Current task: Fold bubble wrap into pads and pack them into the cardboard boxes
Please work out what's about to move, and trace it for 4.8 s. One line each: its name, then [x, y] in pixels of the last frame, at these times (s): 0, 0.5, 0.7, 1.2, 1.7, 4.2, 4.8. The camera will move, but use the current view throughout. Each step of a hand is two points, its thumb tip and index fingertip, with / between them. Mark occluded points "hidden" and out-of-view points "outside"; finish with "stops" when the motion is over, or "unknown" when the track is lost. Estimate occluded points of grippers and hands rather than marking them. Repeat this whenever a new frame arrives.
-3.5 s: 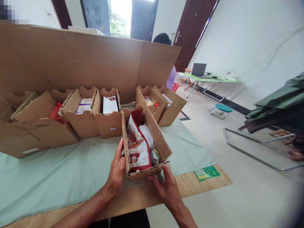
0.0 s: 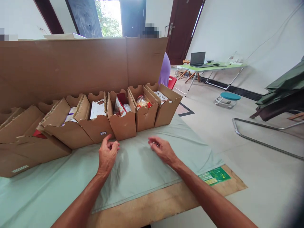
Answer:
cardboard box with red and white snack bag: [122, 117] [123, 115] [124, 114] [122, 108] stops
cardboard box with white carton: [95, 120] [95, 120] [95, 120] [95, 120] [85, 148] [145, 131] [145, 131]
left hand: [116, 139]/[111, 134] [123, 135]/[112, 124] [124, 134]/[112, 122] [102, 183]/[106, 169] [75, 199]/[80, 188] outside/[69, 225] outside
right hand: [151, 142]/[148, 138] [148, 111]/[145, 105] [148, 113]/[146, 110] [106, 125]/[100, 111] [103, 157]/[103, 161] [106, 166]/[113, 150] [115, 165]/[119, 158]

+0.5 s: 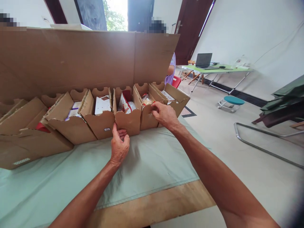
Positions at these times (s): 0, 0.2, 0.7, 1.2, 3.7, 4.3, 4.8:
cardboard box with red and white snack bag: [127, 114] [127, 113] [126, 107] stops
cardboard box with white carton: [100, 115] [100, 115] [100, 115] [90, 147] [151, 133] stops
left hand: [127, 135]/[115, 123] [127, 134]/[116, 121] [104, 182]/[108, 168] [77, 198]/[82, 187] [68, 227]/[69, 223] outside unknown
right hand: [153, 112]/[150, 105] [153, 113]/[151, 111] [111, 124]/[105, 110] [111, 157]/[110, 161] [109, 166]/[115, 149] [118, 165]/[122, 158] [110, 171]/[113, 167]

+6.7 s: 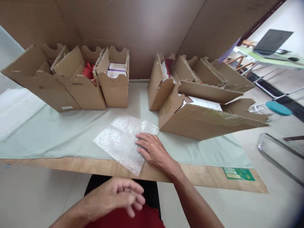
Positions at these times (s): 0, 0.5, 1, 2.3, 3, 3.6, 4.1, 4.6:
bubble wrap sheet: [126, 142] [134, 144] [130, 147] [128, 146] [127, 145] [136, 149] [130, 137] [131, 137]
left hand: [134, 186]/[139, 185] [113, 149]/[116, 142] [120, 127]/[117, 129] [109, 147]/[102, 153] [106, 146]/[105, 138] [124, 145]/[130, 134] [124, 151]/[125, 142] [124, 152]/[126, 154]
right hand: [140, 146]/[135, 142] [153, 152]/[149, 149] [153, 140]/[153, 142] [150, 152]/[153, 160] [145, 143]/[148, 130] [148, 166]/[141, 163] [144, 161]/[145, 144] [140, 154]/[132, 137]

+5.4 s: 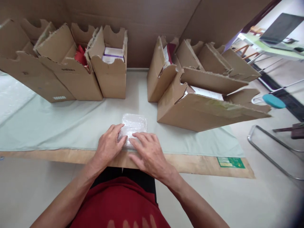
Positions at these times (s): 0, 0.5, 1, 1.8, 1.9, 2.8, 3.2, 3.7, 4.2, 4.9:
cardboard box with white carton: [207, 103] [207, 103] [207, 103] [216, 108] [217, 107] [223, 109] [230, 109] [213, 110] [171, 104] [127, 111]
bubble wrap sheet: [134, 130] [128, 140] [142, 159] [227, 102] [221, 102] [218, 106] [216, 109] [144, 47] stops
left hand: [123, 135]/[123, 125] [125, 140]/[117, 126] [153, 158]/[151, 131] [203, 107]/[206, 107] [202, 107]/[205, 108] [202, 109]/[212, 102] [189, 115]/[211, 96] [181, 120]/[176, 100] [142, 130]/[133, 111] [126, 164]/[115, 145]
right hand: [131, 148]/[128, 138] [137, 142]/[132, 138] [161, 167]/[156, 148] [269, 99]/[275, 92] [256, 99]/[256, 97] [242, 109]/[244, 108] [258, 108]/[248, 109] [230, 127]/[224, 123] [198, 128]/[196, 125] [159, 104]/[162, 83]

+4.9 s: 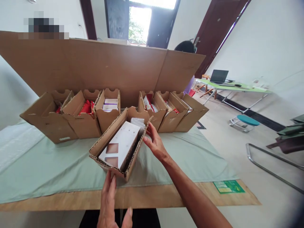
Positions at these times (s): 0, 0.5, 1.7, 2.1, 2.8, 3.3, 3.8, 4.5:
cardboard box with white carton: [121, 144] [123, 139] [131, 111] stops
bubble wrap sheet: hidden hidden hidden outside outside [120, 155] [147, 164] [149, 167]
left hand: [121, 200]/[111, 177] [131, 194]/[127, 171] [144, 145]/[140, 129] [102, 199]/[113, 182] outside/[7, 157] [123, 182]/[131, 178] [128, 178]/[126, 172] [125, 169]/[127, 170]
right hand: [143, 137]/[145, 121] [143, 138]/[141, 123] [149, 133]/[142, 133] [144, 133]/[142, 136] [141, 135]/[141, 137] [127, 148]/[126, 146] [163, 159]/[161, 157] [155, 158]/[152, 158]

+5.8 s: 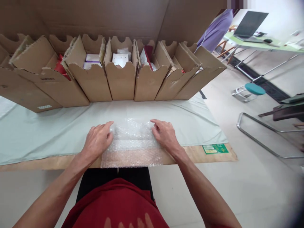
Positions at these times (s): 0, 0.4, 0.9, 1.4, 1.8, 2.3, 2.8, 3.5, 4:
bubble wrap sheet: [132, 143] [131, 128] [126, 127] [127, 128] [130, 129] [128, 129] [125, 130] [132, 132] [135, 131]
left hand: [107, 130]/[112, 122] [107, 124]/[108, 115] [124, 132]/[120, 117] [114, 139]/[116, 127] [121, 136]/[123, 125] [121, 138]/[119, 123] [114, 152]/[119, 136] [111, 129]/[110, 132] [114, 130]/[114, 119]
right hand: [154, 126]/[150, 120] [151, 115]/[152, 106] [135, 124]/[136, 113] [150, 136]/[148, 129] [150, 146]/[150, 141] [140, 132]/[139, 121] [149, 147]/[143, 145] [154, 129]/[155, 132] [150, 128]/[150, 126]

